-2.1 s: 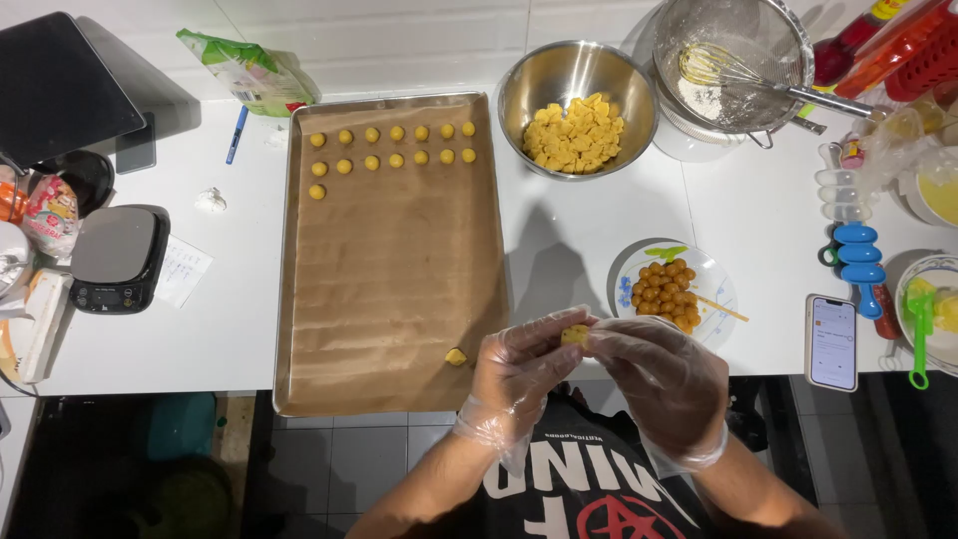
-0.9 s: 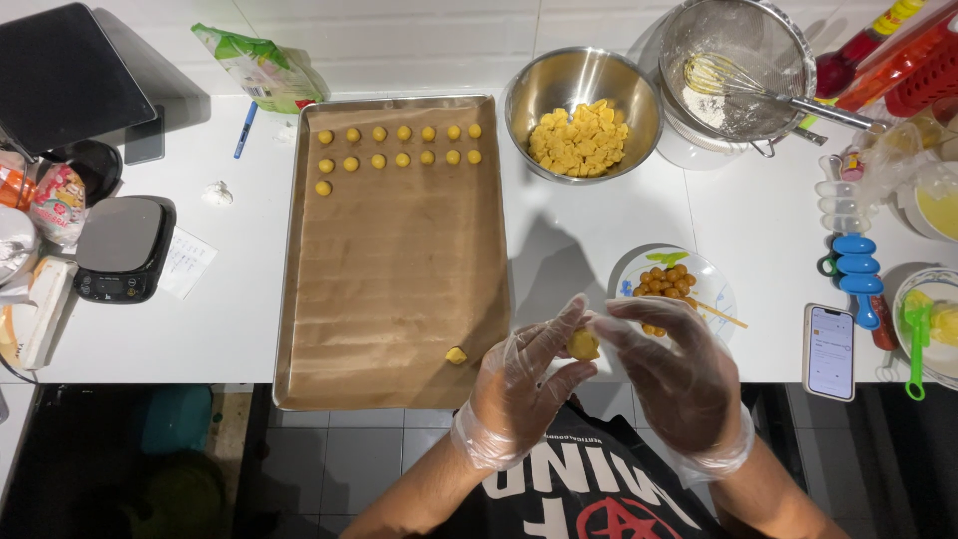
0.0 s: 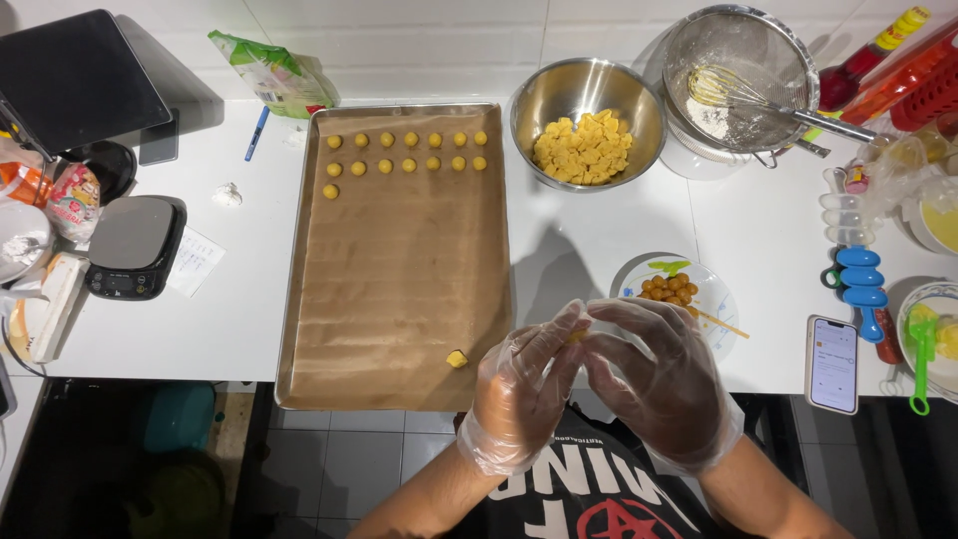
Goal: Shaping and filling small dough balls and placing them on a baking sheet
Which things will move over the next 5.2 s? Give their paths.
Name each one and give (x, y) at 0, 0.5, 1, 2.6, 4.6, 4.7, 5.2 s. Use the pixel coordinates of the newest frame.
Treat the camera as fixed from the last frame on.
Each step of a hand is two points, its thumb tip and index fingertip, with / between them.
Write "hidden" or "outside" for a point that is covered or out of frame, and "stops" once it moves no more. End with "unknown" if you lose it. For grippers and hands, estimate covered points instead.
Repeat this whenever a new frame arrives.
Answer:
small yellow dough ball: (576, 335) (579, 346) (579, 338) hidden hidden (291, 273) (325, 285)
left hand: (582, 345)/(575, 308) (560, 335)/(582, 308) (563, 330)/(586, 311) (607, 281)/(649, 235) (240, 204)/(295, 193) (271, 201)/(309, 194) (305, 222)/(340, 189)
right hand: (588, 344)/(582, 331) (613, 340)/(616, 335) (578, 354)/(596, 330) (668, 377)/(663, 258) (384, 227)/(315, 218) (284, 284)/(222, 213) (339, 311)/(319, 263)

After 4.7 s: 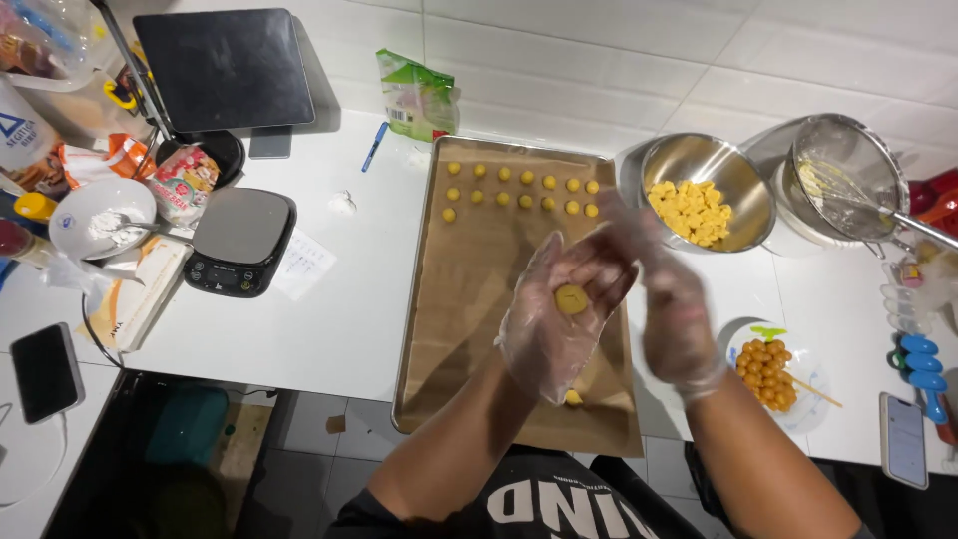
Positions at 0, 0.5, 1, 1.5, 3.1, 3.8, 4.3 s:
small yellow dough ball: (570, 299) (600, 315) (612, 316) (608, 320) hidden hidden hidden
left hand: (570, 229)/(605, 227) (599, 253)/(629, 227) (605, 257)/(630, 219) (602, 256)/(621, 210) (534, 328)/(636, 305) (691, 418)/(807, 436) outside/(905, 523)
right hand: (670, 315)/(604, 240) (609, 342)/(615, 294) (604, 320)/(611, 309) (605, 315)/(614, 304) (718, 352)/(752, 314) outside/(856, 490) outside

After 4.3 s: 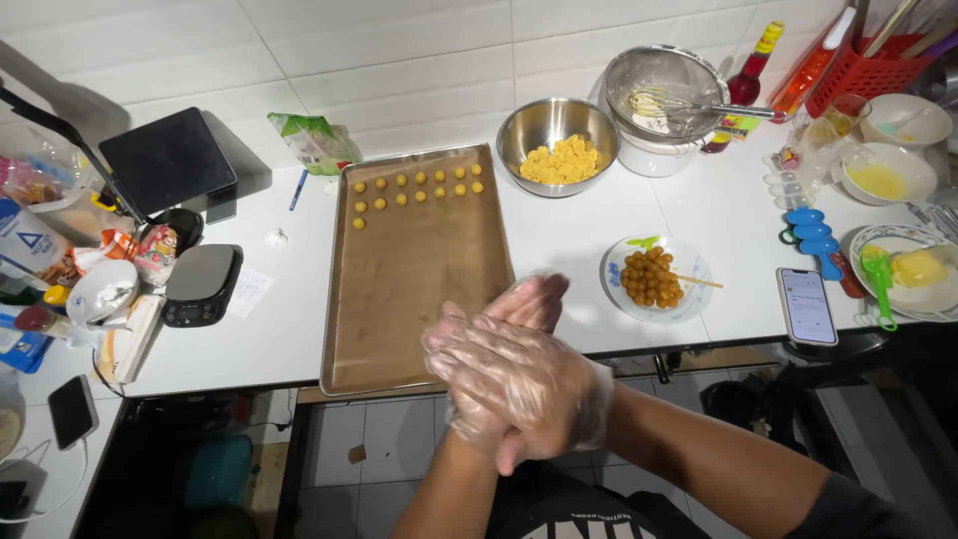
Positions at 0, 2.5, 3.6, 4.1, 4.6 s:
left hand: (471, 406)/(532, 293) (188, 265)/(233, 217) (187, 239)/(240, 213) (222, 232)/(270, 225) (238, 220)/(280, 201)
right hand: (520, 465)/(448, 349) (150, 334)/(105, 223) (160, 355)/(129, 232) (267, 290)/(183, 233) (225, 274)/(226, 218)

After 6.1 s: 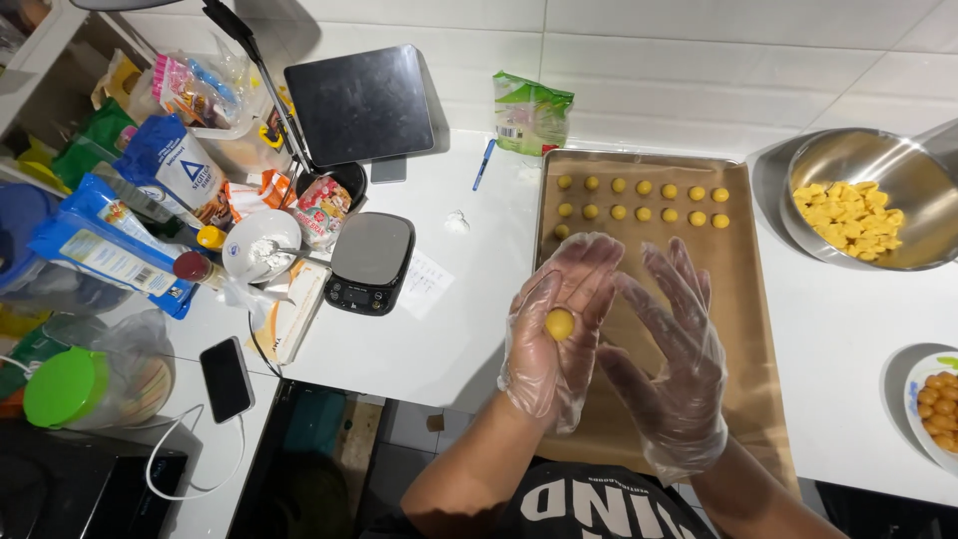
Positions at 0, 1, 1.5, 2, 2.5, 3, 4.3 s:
small yellow dough ball: (558, 323) (569, 347) (565, 356) (526, 364) (510, 376) (545, 357) (621, 306)
left hand: (550, 273)/(583, 243) (515, 287)/(582, 247) (525, 294)/(579, 267) (499, 301)/(549, 281) (491, 316)/(537, 277) (512, 297)/(564, 263) (579, 265)/(633, 238)
right hand: (590, 351)/(631, 276) (552, 370)/(557, 328) (564, 377)/(549, 344) (534, 400)/(548, 330) (516, 398)/(544, 350) (566, 399)/(606, 350) (622, 320)/(618, 282)

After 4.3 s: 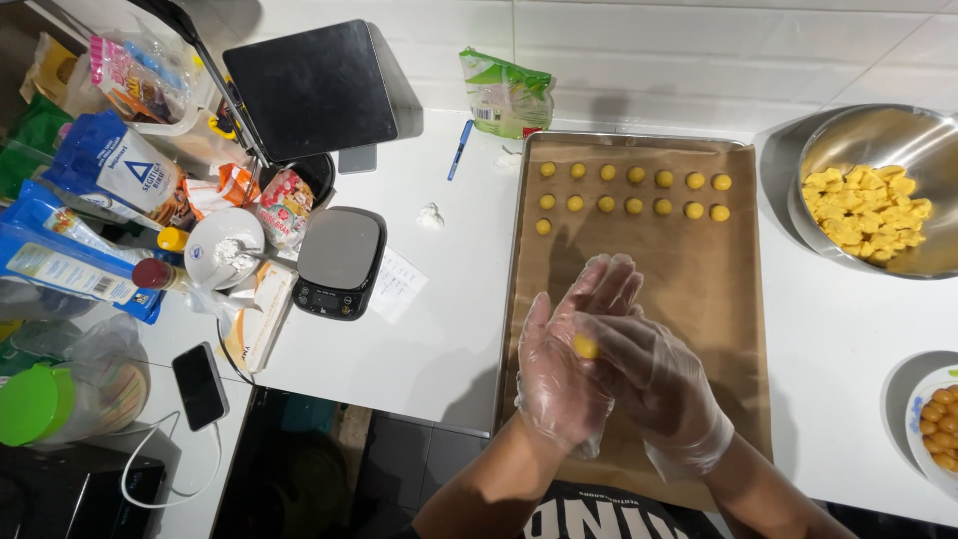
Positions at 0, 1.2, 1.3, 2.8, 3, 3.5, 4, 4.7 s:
small yellow dough ball: (585, 344) (559, 375) (551, 379) (534, 414) (537, 412) (546, 407) (570, 302) (585, 234)
left hand: (541, 295)/(604, 261) (539, 321)/(574, 278) (543, 328)/(574, 281) (508, 337)/(571, 301) (506, 338)/(570, 298) (499, 336)/(574, 311) (511, 336)/(585, 316) (439, 348)/(486, 321)
right hand: (585, 360)/(580, 321) (591, 402)/(612, 337) (642, 405)/(651, 334) outside/(532, 393) outside/(527, 403) (572, 441)/(553, 379) (589, 366)/(565, 338) (585, 247)/(573, 232)

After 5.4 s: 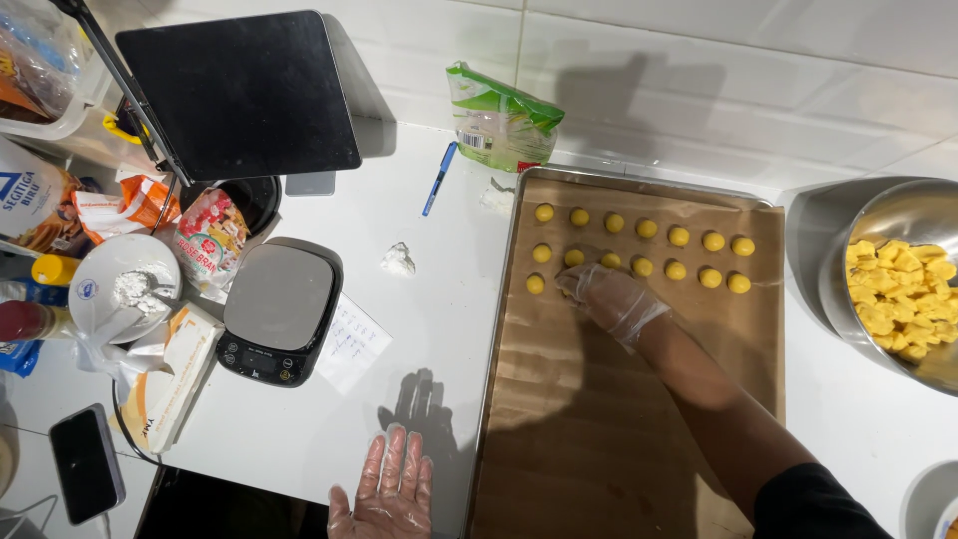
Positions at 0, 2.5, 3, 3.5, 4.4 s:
right hand: (578, 292)/(565, 292) (899, 289)/(893, 264) (829, 270)/(828, 252) outside outside

